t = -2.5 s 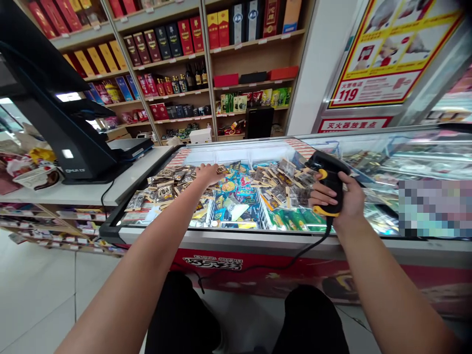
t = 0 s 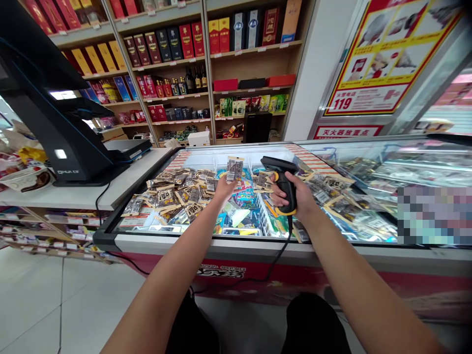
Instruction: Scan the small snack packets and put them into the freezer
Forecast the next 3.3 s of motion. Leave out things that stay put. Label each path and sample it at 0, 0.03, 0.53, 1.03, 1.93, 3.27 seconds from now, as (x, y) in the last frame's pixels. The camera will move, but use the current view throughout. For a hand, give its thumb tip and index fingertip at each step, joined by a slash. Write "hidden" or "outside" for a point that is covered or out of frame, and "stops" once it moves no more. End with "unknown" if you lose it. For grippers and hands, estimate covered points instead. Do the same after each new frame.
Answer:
black and yellow barcode scanner: (285, 180) (289, 178) (377, 182) (365, 186) (348, 192) (303, 186)
small brown snack packet: (235, 169) (233, 169) (285, 159) (305, 170) hidden hidden
left hand: (241, 179)/(234, 174) (241, 179)/(234, 174) (274, 168)/(274, 172) (298, 178)/(296, 175) (217, 185)/(210, 175) unknown
right hand: (285, 172)/(276, 180) (288, 170)/(278, 179) (386, 179)/(369, 184) (371, 181)/(357, 186) (354, 187)/(339, 191) (300, 177)/(292, 187)

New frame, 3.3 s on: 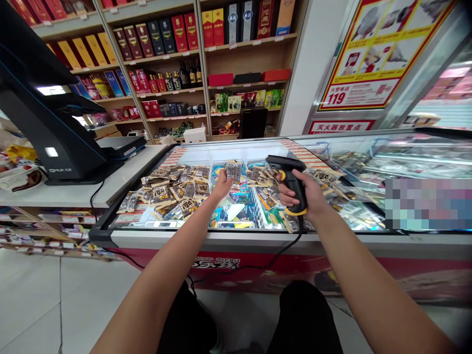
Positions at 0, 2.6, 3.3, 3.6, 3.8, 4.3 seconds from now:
black and yellow barcode scanner: (292, 179) (330, 196) (271, 192) (306, 184) (354, 183) (374, 196)
small brown snack packet: hidden (242, 176) (241, 177) (238, 172) (241, 167) (302, 152)
right hand: (289, 171)/(282, 180) (327, 188)/(315, 197) (258, 181)/(263, 192) (305, 177)/(292, 184) (360, 180)/(348, 182) (386, 198)/(374, 190)

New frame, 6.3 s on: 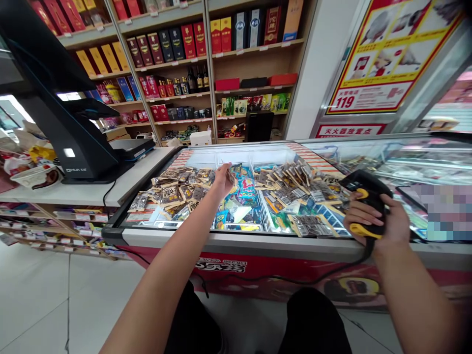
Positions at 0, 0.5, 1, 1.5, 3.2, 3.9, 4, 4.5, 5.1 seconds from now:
black and yellow barcode scanner: (370, 198) (348, 200) (286, 204) (291, 204) (264, 200) (372, 197) (372, 199) (372, 198) (362, 198)
small brown snack packet: (231, 175) (232, 176) (230, 177) (231, 178) (232, 178) (251, 163) (260, 158) (256, 161) hidden
left hand: (230, 162)/(230, 170) (226, 166)/(231, 161) (227, 168)/(231, 169) (228, 169)/(231, 168) (228, 170)/(233, 171) (254, 160)/(252, 161) (261, 156)/(261, 159) (251, 160)/(256, 163) (261, 169)/(257, 171)
right hand: (376, 193)/(362, 195) (347, 191)/(335, 199) (275, 195)/(277, 205) (282, 196)/(283, 207) (254, 192)/(259, 201) (384, 194)/(364, 200) (382, 195)/(367, 198) (384, 197)/(371, 195) (368, 193)/(359, 196)

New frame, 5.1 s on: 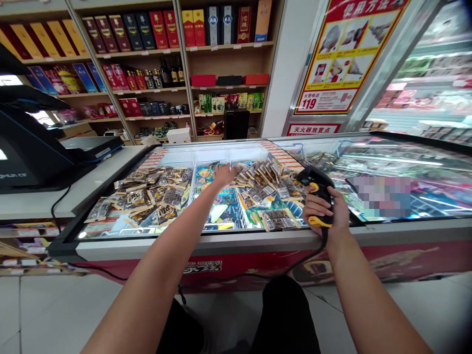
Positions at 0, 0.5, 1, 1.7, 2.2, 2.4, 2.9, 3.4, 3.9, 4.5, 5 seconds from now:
black and yellow barcode scanner: (318, 191) (317, 192) (317, 192) (285, 200) (240, 195) (242, 196) (280, 188) (324, 193) stops
small brown snack packet: hidden (167, 194) (197, 172) (219, 169) (214, 168) (214, 168) (222, 171) (227, 161) (233, 170) hidden hidden
left hand: (235, 166)/(232, 168) (175, 197)/(163, 188) (192, 183)/(191, 180) (218, 180)/(219, 179) (214, 178)/(215, 176) (215, 178)/(215, 177) (219, 182)/(219, 180) (225, 165)/(225, 160) (232, 172)/(231, 169) (209, 174)/(203, 172) (185, 180)/(183, 179)
right hand: (322, 186)/(315, 189) (323, 188)/(315, 188) (321, 187)/(312, 193) (280, 192)/(276, 199) (231, 186)/(236, 195) (233, 186)/(238, 195) (277, 182)/(271, 188) (330, 192)/(321, 191) (333, 195)/(322, 191) (335, 196)/(322, 187) (329, 193)/(315, 199)

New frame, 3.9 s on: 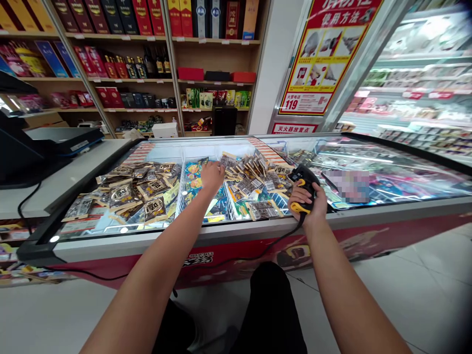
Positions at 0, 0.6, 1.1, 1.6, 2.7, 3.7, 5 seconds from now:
black and yellow barcode scanner: (305, 187) (304, 185) (303, 184) (303, 184) (238, 195) (300, 183) (306, 187)
small brown snack packet: hidden hidden hidden (180, 162) (196, 172) (207, 175) hidden
left hand: (222, 166)/(220, 164) (199, 169)/(193, 166) (174, 176)/(171, 174) (175, 162)/(176, 163) (190, 165)/(194, 169) (207, 176)/(202, 166) (226, 190)/(225, 182)
right hand: (311, 186)/(303, 182) (313, 186)/(302, 180) (308, 184)/(297, 190) (312, 186)/(301, 183) (230, 188)/(234, 195) (303, 180)/(295, 180) (313, 186)/(306, 183)

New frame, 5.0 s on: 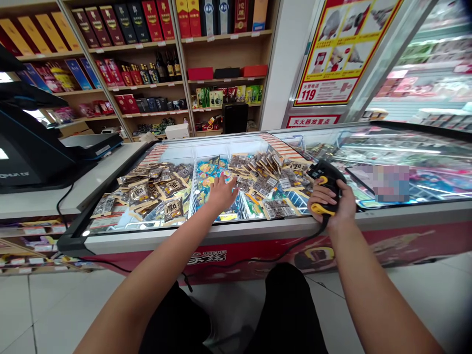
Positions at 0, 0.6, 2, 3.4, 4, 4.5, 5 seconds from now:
black and yellow barcode scanner: (327, 185) (329, 184) (255, 174) (236, 173) (262, 165) (324, 178) (316, 181)
small brown snack packet: hidden hidden (210, 167) (211, 168) (210, 166) (228, 155) (242, 157)
left hand: (238, 188)/(237, 180) (195, 197)/(186, 193) (205, 162)/(215, 161) (209, 163)/(214, 163) (206, 164)/(213, 162) (223, 154)/(221, 153) (245, 159)/(239, 157)
right hand: (336, 184)/(327, 180) (319, 201)/(309, 193) (246, 165)/(248, 174) (226, 164)/(232, 175) (259, 157)/(254, 168) (325, 172)/(312, 183) (321, 175)/(310, 185)

